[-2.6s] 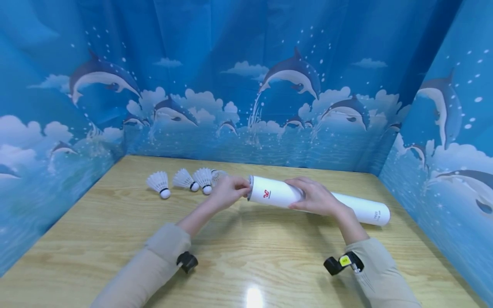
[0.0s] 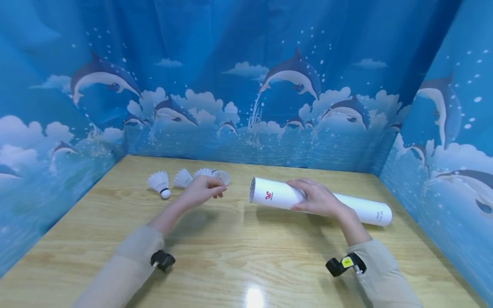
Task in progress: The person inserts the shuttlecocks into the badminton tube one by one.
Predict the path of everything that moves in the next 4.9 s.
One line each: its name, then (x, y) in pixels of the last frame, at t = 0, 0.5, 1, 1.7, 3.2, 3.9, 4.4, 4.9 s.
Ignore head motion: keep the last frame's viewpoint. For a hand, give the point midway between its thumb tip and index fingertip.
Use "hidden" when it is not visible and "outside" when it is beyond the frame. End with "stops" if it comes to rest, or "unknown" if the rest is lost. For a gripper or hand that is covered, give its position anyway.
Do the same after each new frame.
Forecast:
white shuttlecock: (160, 184) (160, 184) (160, 184) (161, 183) (174, 186) (204, 185) (222, 185) (236, 188)
left hand: (226, 191) (184, 177) (162, 171) (153, 178) (165, 185) (196, 187) (213, 186) (228, 190)

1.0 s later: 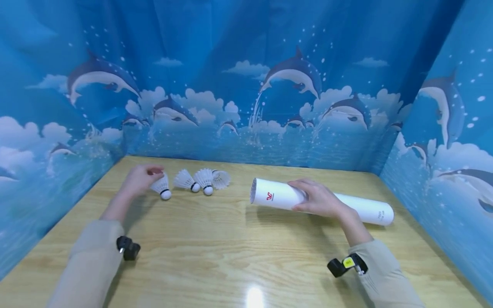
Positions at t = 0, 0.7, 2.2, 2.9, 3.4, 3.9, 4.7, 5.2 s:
white shuttlecock: (161, 186) (162, 185) (177, 190) (209, 188) (227, 188) (241, 191) (252, 190) (253, 191)
left hand: (162, 172) (153, 178) (165, 186) (197, 188) (214, 187) (229, 190) (243, 195) (246, 195)

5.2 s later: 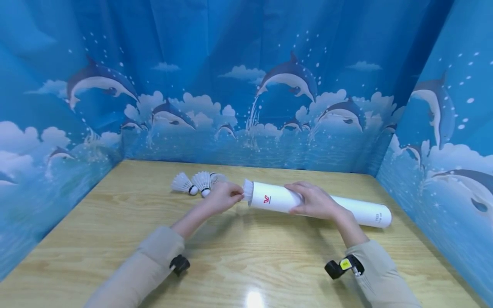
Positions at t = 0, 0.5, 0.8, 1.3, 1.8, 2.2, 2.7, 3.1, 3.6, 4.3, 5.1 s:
white shuttlecock: (183, 183) (183, 183) (183, 183) (183, 183) (183, 183) (183, 183) (183, 183) (183, 183) (185, 181) (187, 185) (201, 186)
left hand: (243, 197) (248, 199) (250, 201) (249, 204) (234, 197) (208, 189) (178, 181) (170, 178) (174, 182) (177, 185) (187, 185)

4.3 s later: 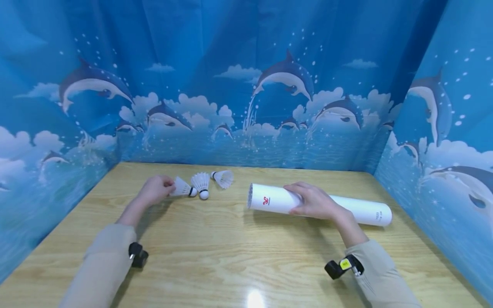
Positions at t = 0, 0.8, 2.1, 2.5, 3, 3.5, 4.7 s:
white shuttlecock: (182, 188) (194, 189) (238, 192) (244, 192) (248, 192) (248, 191) hidden
left hand: (174, 187) (184, 187) (230, 191) (238, 194) (244, 195) (245, 194) (251, 203)

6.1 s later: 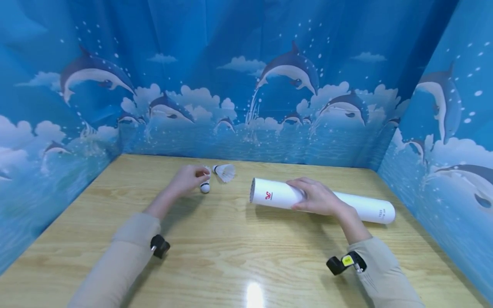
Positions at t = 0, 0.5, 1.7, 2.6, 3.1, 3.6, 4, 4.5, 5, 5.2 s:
white shuttlecock: (204, 181) (204, 181) (203, 182) (205, 187) (220, 188) (236, 188) (241, 190) (246, 190) (250, 189) (251, 189)
left hand: (209, 176) (197, 168) (197, 175) (199, 185) (212, 187) (226, 188) (232, 191) (238, 192) (244, 193) (246, 193)

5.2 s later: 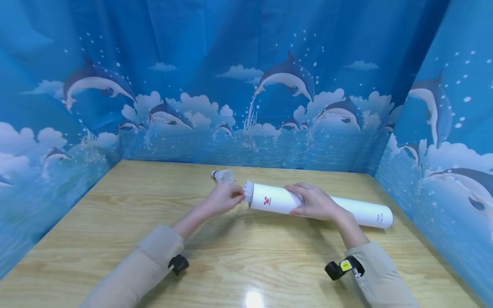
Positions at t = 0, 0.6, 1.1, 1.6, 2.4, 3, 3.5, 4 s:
left hand: (244, 197) (246, 197) (251, 199) (252, 199) (246, 197) (225, 180) (221, 171) (224, 173)

